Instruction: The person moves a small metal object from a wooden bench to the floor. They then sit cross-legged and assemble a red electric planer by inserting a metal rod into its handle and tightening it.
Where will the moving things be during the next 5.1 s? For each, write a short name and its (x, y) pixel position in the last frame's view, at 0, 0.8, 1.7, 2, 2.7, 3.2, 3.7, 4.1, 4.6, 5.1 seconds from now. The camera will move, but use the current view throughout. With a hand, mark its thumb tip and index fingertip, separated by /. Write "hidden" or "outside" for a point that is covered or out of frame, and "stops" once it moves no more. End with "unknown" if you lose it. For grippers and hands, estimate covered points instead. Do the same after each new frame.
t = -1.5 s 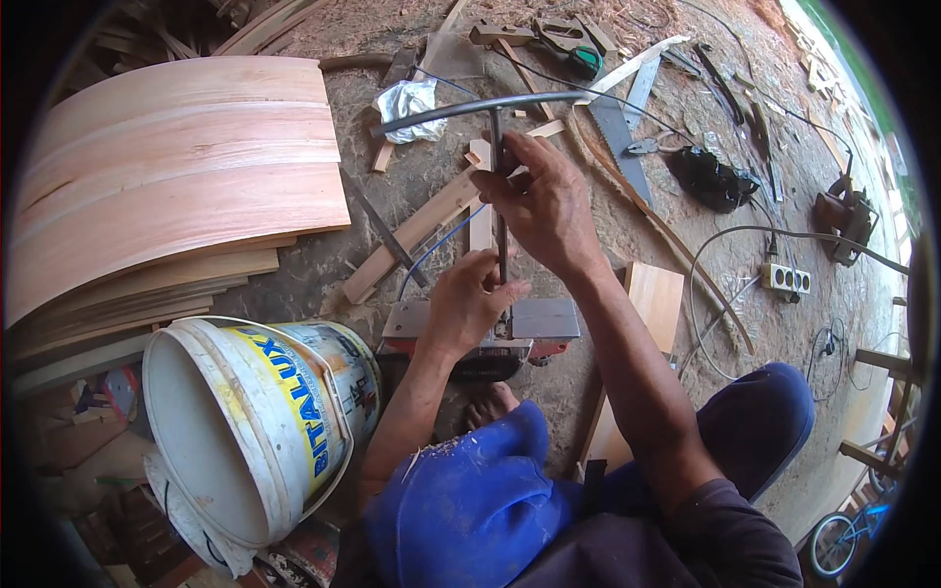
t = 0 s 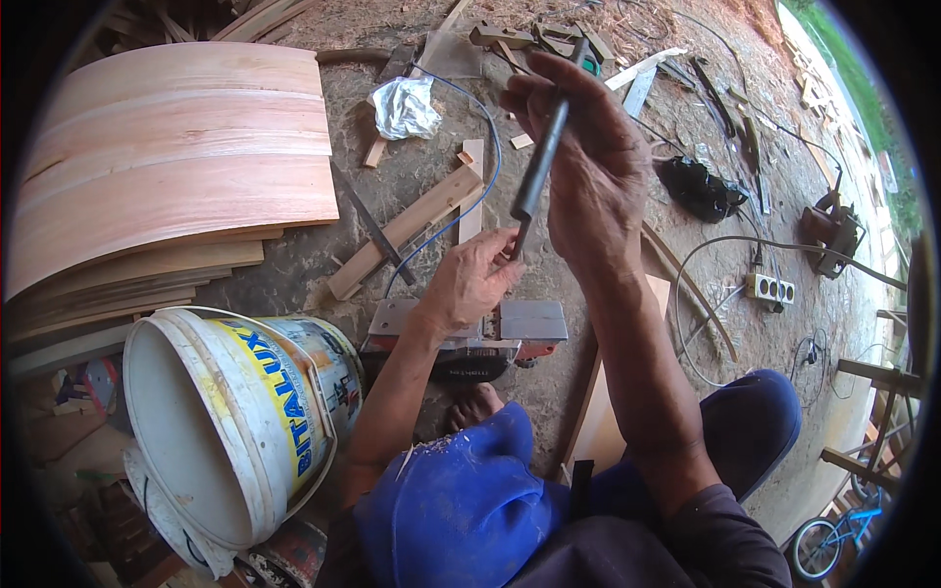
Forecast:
T-handle socket wrench: (535, 184) (530, 202) (506, 193) (504, 189) (467, 179) (467, 209) (496, 200) (488, 206) (479, 203) (477, 198)
left hand: (520, 265)/(517, 241) (508, 307)/(517, 295) (480, 201)/(510, 197) (375, 97)/(429, 68) (311, 106)/(374, 70) (486, 276)/(497, 256) (507, 270)/(510, 266) (494, 278)/(487, 260) (493, 292)/(487, 273) (510, 280)/(496, 264)
right hand: (537, 102)/(535, 62) (512, 110)/(536, 124) (469, 123)/(507, 116) (470, 124)/(497, 112) (440, 131)/(468, 120) (437, 184)/(453, 156) (474, 175)/(482, 157) (466, 179)/(473, 150) (459, 186)/(474, 153) (458, 185)/(473, 144)

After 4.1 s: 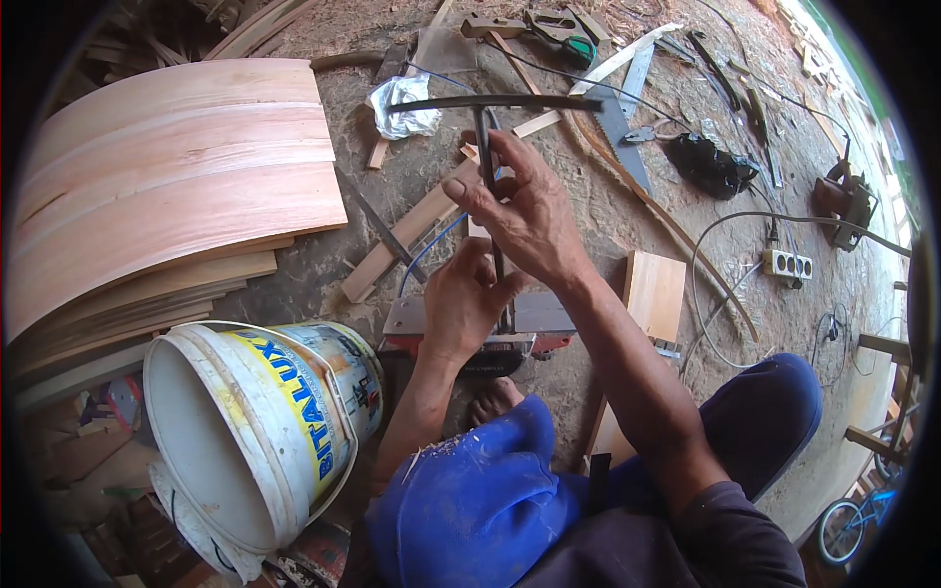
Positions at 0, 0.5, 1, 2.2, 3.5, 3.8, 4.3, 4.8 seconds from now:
T-handle socket wrench: (491, 198) (483, 197) (480, 192) (524, 188) (584, 162) stops
small metal blade plate with bolts: hidden hidden hidden hidden (502, 308) (499, 309) (506, 236) (510, 225)
left hand: (505, 271)/(497, 253) (505, 285)/(497, 266) (521, 272)/(506, 256) (506, 316)/(511, 299) (502, 282)/(507, 275) (499, 285)/(507, 271) (488, 215)/(488, 201) (503, 315)/(508, 290)
right hand: (464, 174)/(470, 144) (458, 181)/(472, 146) (456, 181)/(470, 137) (526, 127)/(497, 102) (588, 116)/(582, 80) (589, 117)/(581, 84) (590, 121)/(582, 99) (579, 135)/(588, 127)

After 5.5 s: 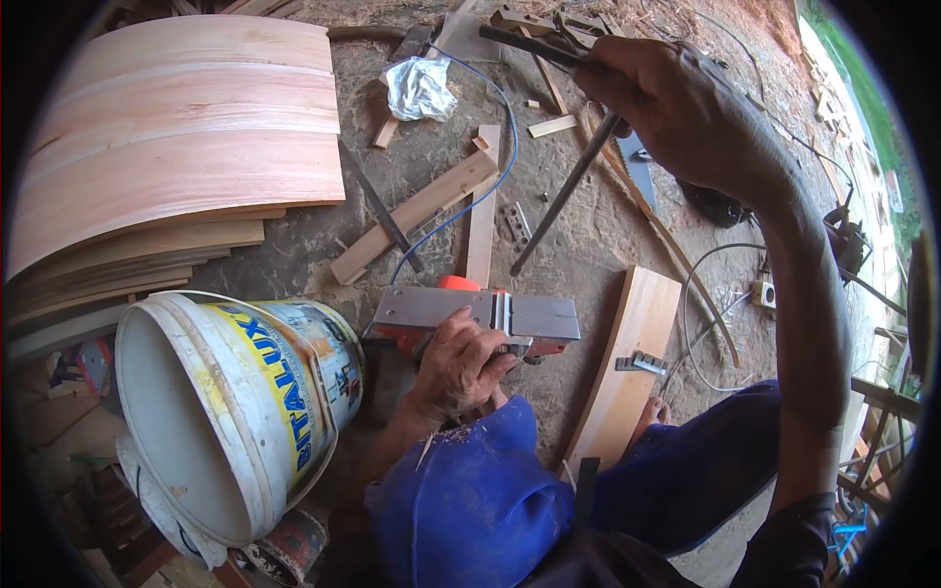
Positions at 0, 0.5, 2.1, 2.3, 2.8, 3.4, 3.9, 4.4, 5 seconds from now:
T-handle socket wrench: (588, 157) (576, 169) (538, 169) (521, 169) (505, 167) (500, 164) (480, 194) (494, 185) (485, 189)
left hand: (508, 357)/(505, 338) (510, 361)/(506, 343) (461, 140)/(481, 139) (437, 104)/(462, 103) (424, 74)/(461, 57) (461, 81)/(447, 66) (479, 192)/(490, 172) (498, 216)/(493, 198) (507, 239)/(495, 224)
right hand: (588, 83)/(593, 71) (565, 99)/(590, 110) (525, 97)/(553, 95) (496, 96)/(525, 89) (506, 96)/(494, 81) (495, 101)/(487, 85) (449, 100)/(446, 93) (471, 153)/(498, 142) (462, 174)/(476, 147)

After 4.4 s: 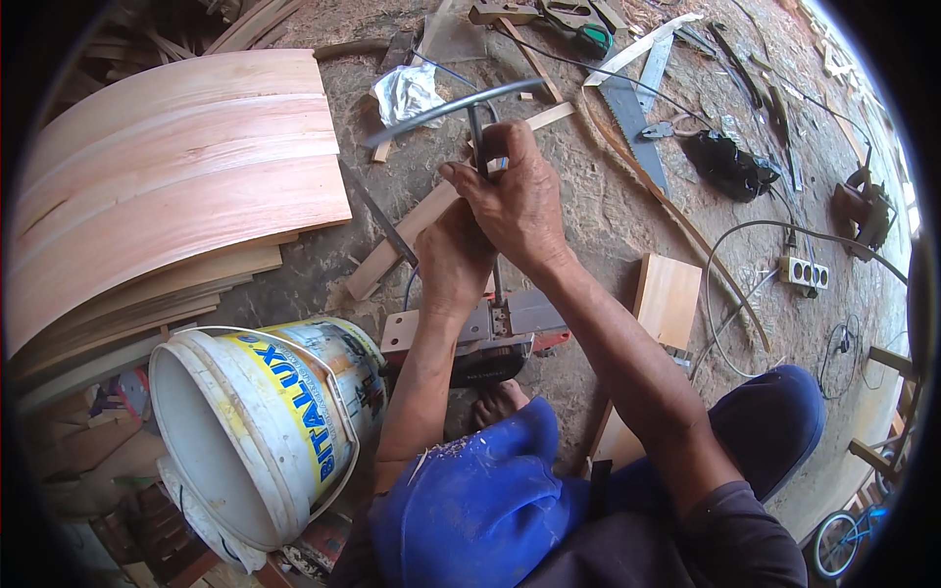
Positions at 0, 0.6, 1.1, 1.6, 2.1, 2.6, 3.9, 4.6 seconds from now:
T-handle socket wrench: (484, 191) (477, 196) (465, 188) (467, 187) (467, 187) (474, 188) (509, 159) (463, 171)
left hand: (494, 221)/(487, 203) (507, 243)/(495, 229) (496, 243)/(479, 235) (492, 247)/(482, 241) (501, 253)/(490, 251) (503, 259)/(493, 243) (502, 272)/(494, 254) (504, 272)/(502, 242)
right hand: (452, 165)/(480, 148) (448, 185)/(460, 155) (447, 198)/(458, 148) (453, 190)/(463, 152) (448, 191)/(459, 160) (443, 185)/(453, 141) (477, 125)/(485, 47) (398, 97)/(394, 69)

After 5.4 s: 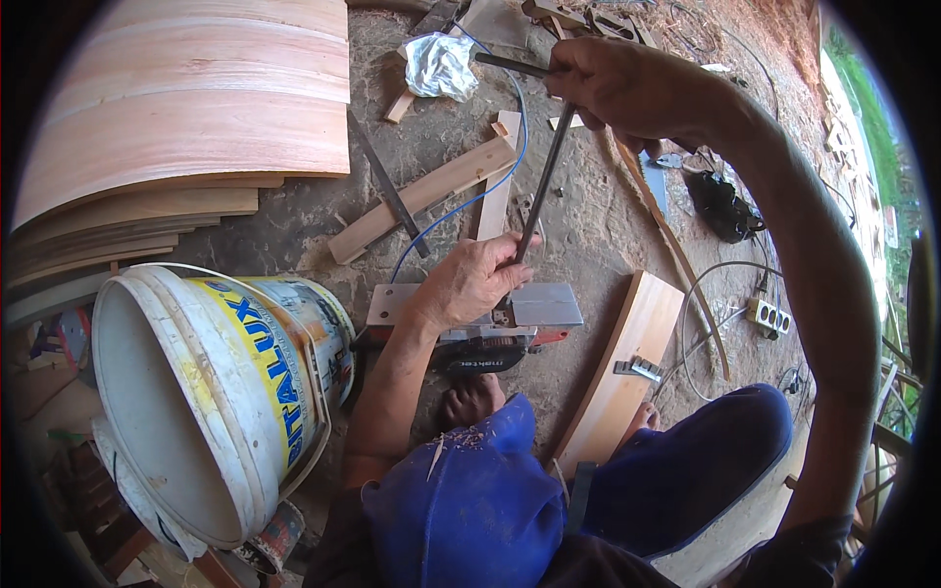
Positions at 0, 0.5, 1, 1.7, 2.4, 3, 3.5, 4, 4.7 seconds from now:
T-handle socket wrench: (551, 162) (530, 162) (545, 163) (536, 172) (518, 180) (501, 180) (502, 175) (512, 168) (515, 168)
left hand: (526, 270)/(533, 245) (408, 75)/(475, 63) (439, 53)/(500, 45) (423, 86)/(456, 40) (521, 223)/(515, 222) (512, 251)/(505, 229) (506, 251)/(495, 242) (523, 246)/(514, 229) (519, 254)/(509, 234)
right hand: (551, 81)/(576, 102) (508, 83)/(535, 75) (551, 90)/(567, 93) (503, 106)/(532, 82) (512, 93)/(514, 87) (472, 165)/(496, 122) (488, 158)/(504, 124) (495, 153)/(503, 124) (501, 153)/(510, 123)

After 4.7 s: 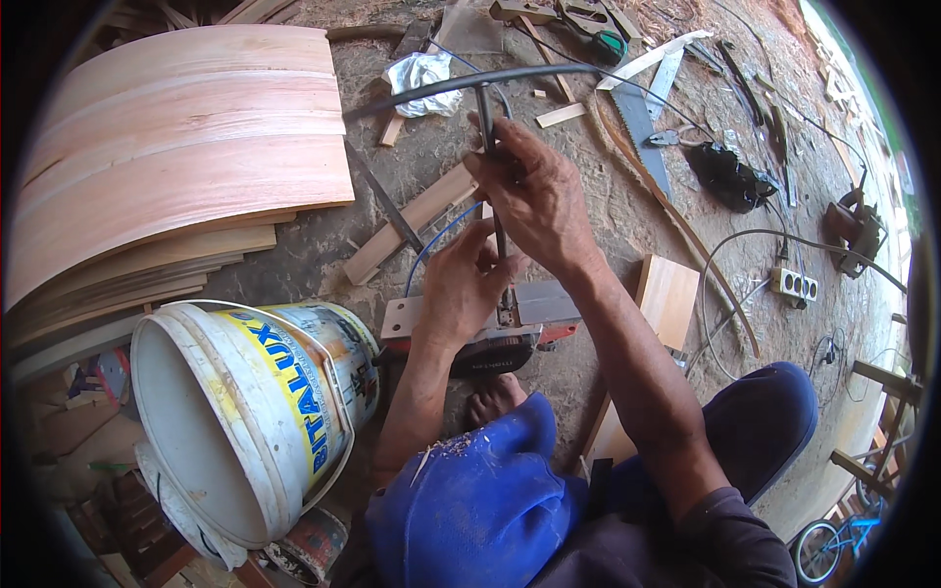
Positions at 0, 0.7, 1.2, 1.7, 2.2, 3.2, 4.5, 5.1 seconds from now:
T-handle socket wrench: (493, 173) (498, 173) (510, 167) (527, 146) (511, 144) (544, 169) (490, 173) (499, 184)
left hand: (513, 255)/(503, 237) (511, 271)/(506, 245) (512, 302)/(511, 278) (531, 253)/(529, 242) (534, 259)/(546, 237) (520, 288)/(543, 268) (323, 118)/(372, 66) (503, 245)/(512, 233)
right hand: (470, 163)/(478, 131) (473, 152)/(481, 108) (506, 127)/(500, 80) (509, 67)/(505, 21) (472, 39)/outside (499, 88)/(521, 84) (450, 111)/(464, 96) (461, 130)/(480, 100)

